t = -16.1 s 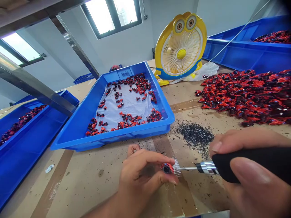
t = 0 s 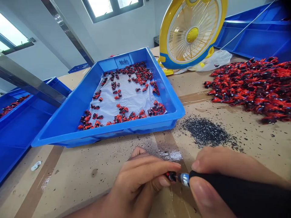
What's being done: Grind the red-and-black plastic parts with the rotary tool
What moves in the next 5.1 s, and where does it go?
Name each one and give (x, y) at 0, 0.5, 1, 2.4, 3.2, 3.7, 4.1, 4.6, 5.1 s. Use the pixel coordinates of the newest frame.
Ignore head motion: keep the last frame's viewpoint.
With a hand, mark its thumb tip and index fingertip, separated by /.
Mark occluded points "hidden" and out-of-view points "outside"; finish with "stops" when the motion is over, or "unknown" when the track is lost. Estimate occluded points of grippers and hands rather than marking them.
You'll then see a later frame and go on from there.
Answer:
black rotary tool: hidden hidden (257, 180) (244, 184) (243, 180) (260, 175) (251, 182) (247, 186) (245, 186)
left hand: (171, 177)/(184, 170) (171, 176)/(182, 171) (169, 171)/(178, 168) (172, 180)/(184, 169) (173, 175)/(184, 168) (173, 177)/(183, 169) (174, 179)/(183, 167) (177, 183)/(184, 171) (178, 182)/(186, 168)

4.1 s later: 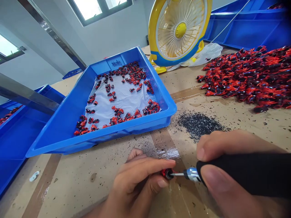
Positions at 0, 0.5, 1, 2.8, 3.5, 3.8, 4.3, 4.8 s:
black rotary tool: (239, 173) (235, 178) (234, 178) hidden hidden (271, 180) (267, 180) (262, 184)
left hand: (170, 176)/(177, 164) (172, 181)/(179, 168) (173, 179)/(180, 165) (168, 179)/(175, 173) (167, 172)/(171, 170) (169, 171)/(172, 168) (168, 172)/(177, 167) (171, 176)/(180, 169)
right hand: (192, 160)/(197, 160) (182, 161)/(192, 158) (189, 160)/(195, 160) unknown

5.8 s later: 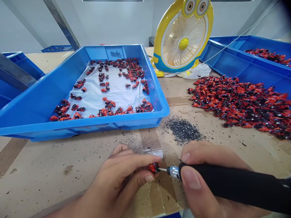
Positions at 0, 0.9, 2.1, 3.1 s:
black rotary tool: (227, 183) hidden (257, 158) (238, 164)
left hand: (155, 170)/(163, 163) (151, 169)/(162, 163) (153, 171)/(161, 169) (150, 164)/(159, 161)

